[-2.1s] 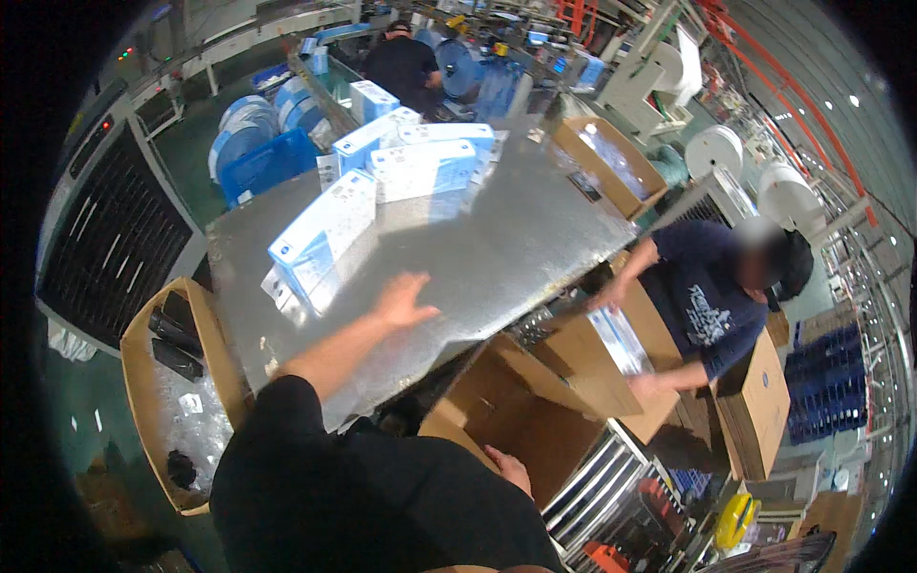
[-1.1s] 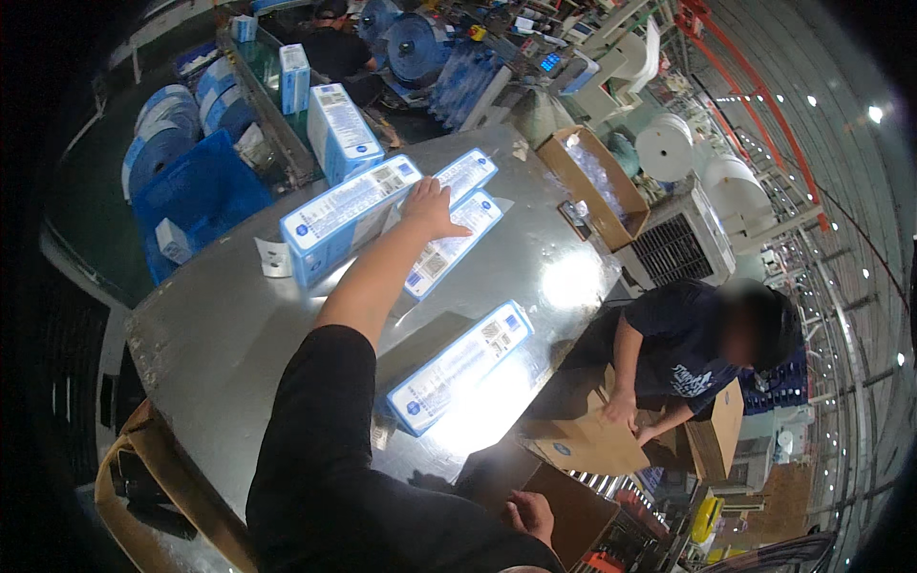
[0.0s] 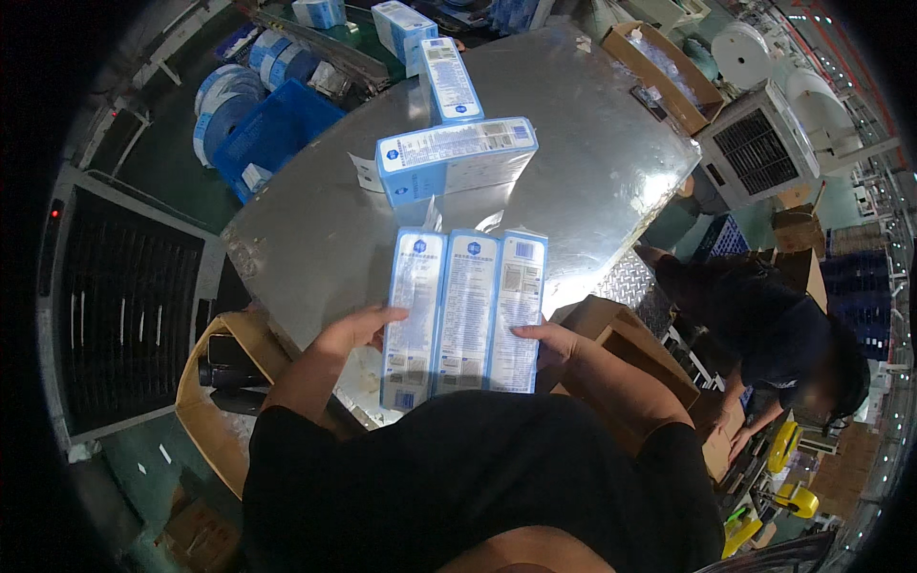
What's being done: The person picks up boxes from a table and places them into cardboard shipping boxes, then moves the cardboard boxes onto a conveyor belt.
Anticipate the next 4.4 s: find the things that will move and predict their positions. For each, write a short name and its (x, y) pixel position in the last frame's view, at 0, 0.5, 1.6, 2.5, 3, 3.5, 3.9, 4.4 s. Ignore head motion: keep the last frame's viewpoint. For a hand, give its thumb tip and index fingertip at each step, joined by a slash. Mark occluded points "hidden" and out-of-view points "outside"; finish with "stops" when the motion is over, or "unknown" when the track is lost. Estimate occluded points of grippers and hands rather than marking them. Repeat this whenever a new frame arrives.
three blue-and-white tissue packs: (466, 315) (578, 261) (587, 350) (605, 367) (605, 367) (605, 367) hidden hidden
three blue-and-white tissue packs: (454, 146) (454, 146) (454, 146) (521, 135) (525, 279) (617, 239) (659, 380) (612, 364)
left hand: (409, 310)/(410, 315) (504, 352)/(500, 312) (439, 372)/(425, 359) (498, 94)/(481, 84) (474, 285)/(467, 259) (531, 307)/(532, 260) (593, 413)/(586, 397) (322, 385)/(316, 377)
right hand: (513, 331)/(505, 316) (635, 356)/(641, 307) (583, 359)/(604, 337) (587, 200)/(596, 202) (572, 305)/(568, 290) (649, 322)/(641, 280) (690, 400)/(698, 352) (596, 406)/(606, 374)

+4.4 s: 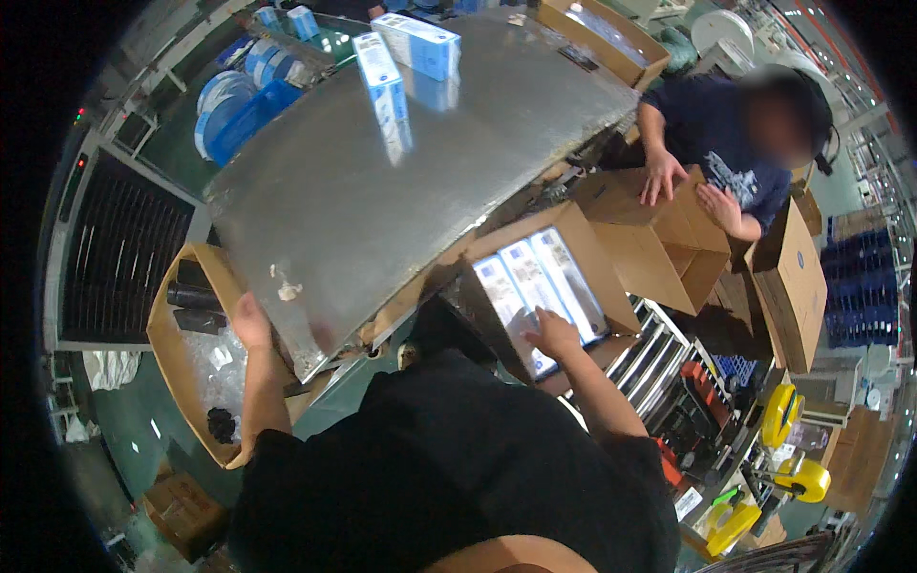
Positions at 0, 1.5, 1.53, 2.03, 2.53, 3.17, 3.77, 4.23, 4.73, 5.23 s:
brown cardboard shipping box: (547, 294) (547, 294) (547, 294) (531, 307) (540, 319) (539, 335) (667, 388) (690, 405) (696, 424) hidden
small clear plastic piece: hidden (413, 289) (430, 284) (555, 322) hidden hidden hidden hidden hidden hidden
brown cardboard shipping box: hidden hidden hidden (628, 548) (628, 548) (628, 548) (628, 548) (630, 558) outside outside
left hand: (253, 303)/(251, 299) (392, 283)/(396, 280) (408, 287)/(411, 282) (464, 316)/(460, 288) (487, 322)/(520, 297) (503, 348)/(505, 304) (638, 400)/(661, 361) (666, 423)/(689, 397) (528, 369)/(527, 354) (577, 369)/(580, 364)
right hand: (521, 342)/(534, 310) (434, 298)/(439, 299) (444, 297)/(449, 301) (556, 319)/(557, 330) (562, 353)/(574, 331) (566, 368)/(589, 351) (674, 399)/(691, 394) (581, 489)/(606, 491) (575, 527)/(591, 525) outside

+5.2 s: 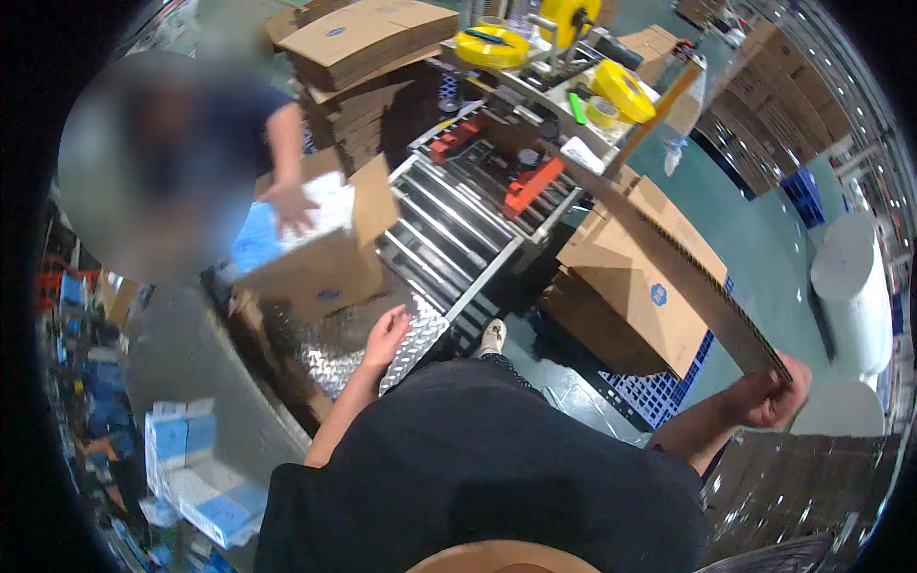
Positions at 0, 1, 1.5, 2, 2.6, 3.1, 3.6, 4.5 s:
brown cardboard shipping box: (673, 265) (310, 334) (327, 306) (382, 325) (352, 350) (310, 366) (302, 369) (317, 380)
left hand: (399, 316)/(400, 306) (251, 383)/(241, 396) (344, 413)/(303, 391) (393, 367)/(359, 342) (294, 409)/(311, 404) (289, 386)/(270, 391) (302, 420)/(294, 421) (230, 512)/(224, 513)
right hand: (772, 362)/(777, 348) (399, 284)/(375, 286) (410, 334)/(416, 319) (396, 266)/(370, 238) (438, 292)/(434, 288) (340, 325)/(318, 294) (383, 371)/(354, 359) (365, 416)/(361, 404)

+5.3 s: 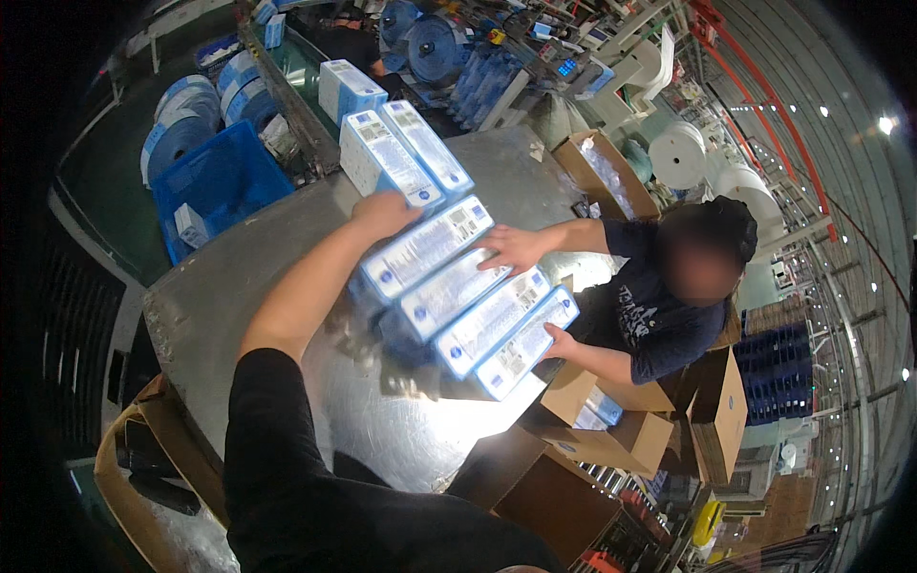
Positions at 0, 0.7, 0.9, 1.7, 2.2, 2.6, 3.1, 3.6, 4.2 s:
three blue-and-white tissue packs: (407, 183) (434, 197) (431, 198) (450, 303) (407, 443) (526, 432) (551, 509) (509, 454) (535, 478)
left hand: (420, 211)/(399, 215) (479, 183)/(463, 158) (473, 190)/(457, 162) (434, 277)/(406, 237) (343, 436)/(336, 426) (427, 490)/(424, 447) (461, 480)/(465, 461) (383, 527)/(371, 514) (342, 292)/(335, 261)
right hand: (522, 510)/(527, 495) (517, 509)/(522, 493) (515, 509)/(520, 494) (484, 339)/(487, 334) (453, 464)/(433, 445) (549, 492)/(544, 439) (570, 507)/(578, 477) (494, 496)/(507, 467) (501, 508)/(498, 503)

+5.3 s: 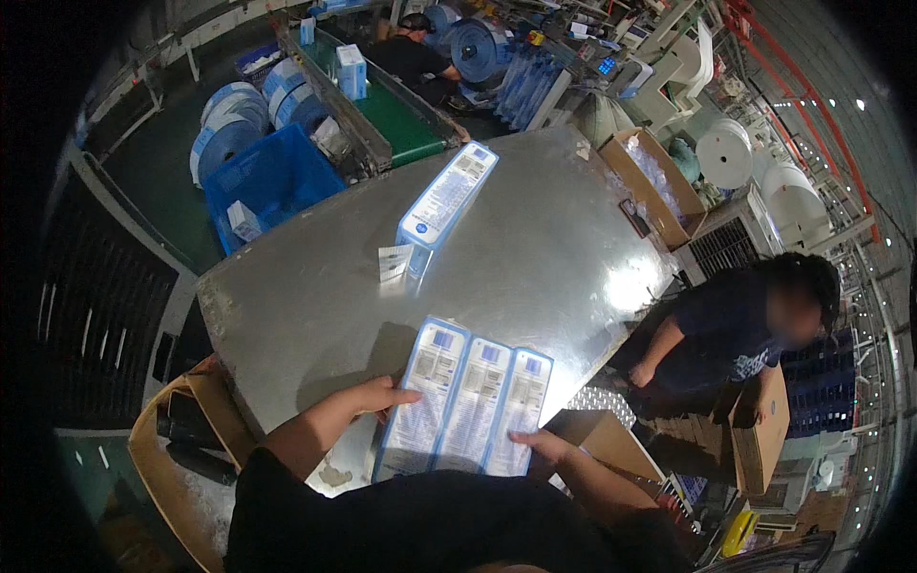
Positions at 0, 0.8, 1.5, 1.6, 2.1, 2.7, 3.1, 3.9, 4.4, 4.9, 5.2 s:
brown cardboard shipping box: (602, 451) (602, 451) (602, 451) (602, 451) (602, 451) (602, 451) (602, 451) (593, 484) (574, 472) (571, 479) (622, 496)
three blue-and-white tissue packs: (467, 404) (655, 474) (567, 465) (575, 470) (575, 470) (575, 470) (575, 470) (575, 470) (575, 470) hidden hidden
small clear plastic piece: hidden hidden hidden hidden (231, 492) (542, 480) (562, 494) (576, 475) hidden hidden hidden
left hand: (418, 395)/(410, 376) (564, 523)/(569, 494) (253, 474)/(240, 466) (261, 485)/(249, 481) (240, 496)/(236, 492) (531, 479)/(528, 471) (556, 494)/(553, 476) (536, 492)/(555, 454) (534, 473)/(555, 447) (531, 489)/(540, 454) (590, 522)/(609, 481)
right hand: (509, 434)/(500, 430) (679, 523)/(691, 478) (567, 508)/(580, 483) (557, 519)/(569, 497) (548, 514)/(549, 510) (554, 492)/(541, 494) (571, 490)/(569, 491) (579, 483)/(582, 477) (604, 482)/(618, 467) (576, 509)/(598, 494) (624, 512)/(641, 501)

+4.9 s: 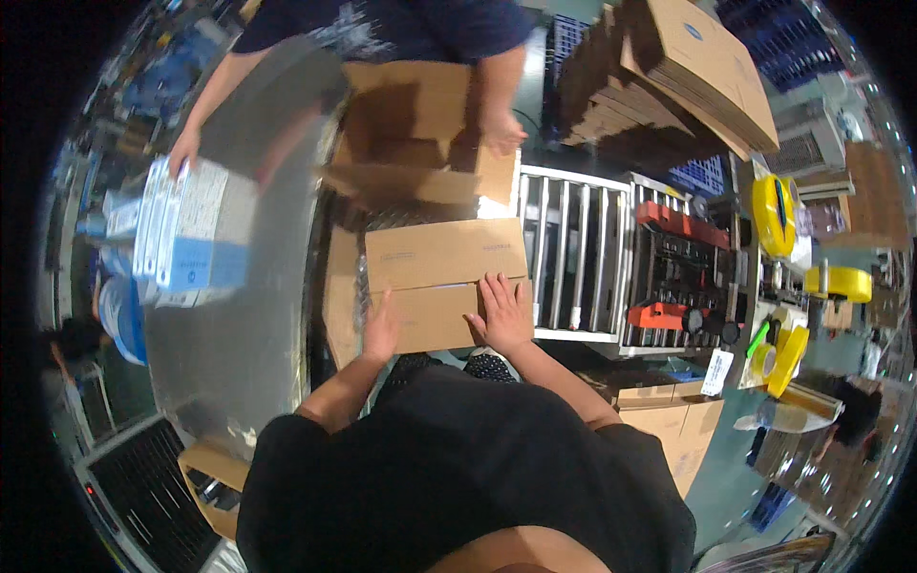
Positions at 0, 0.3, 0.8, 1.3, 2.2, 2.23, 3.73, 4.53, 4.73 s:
brown cardboard shipping box: (447, 284) (553, 253) (644, 249) (667, 253) hidden hidden hidden hidden hidden
brown cardboard shipping box: (673, 434) (673, 434) (673, 434) (675, 450) (627, 539) (615, 538) (491, 411) (431, 311) (419, 338)
left hand: (411, 326)/(386, 288) (524, 312)/(505, 251) (624, 291)/(620, 233) (565, 319)/(565, 292) (453, 302)/(458, 281) (452, 296)/(456, 274) (440, 388)/(449, 340) (323, 277)/(333, 266) (329, 279)/(357, 267)
right hand: (471, 316)/(486, 280) (562, 275)/(580, 245) (644, 292)/(664, 278) (584, 435)/(610, 417) outside outside (511, 331)/(516, 309) (564, 329)/(562, 311) (577, 330)/(576, 295)

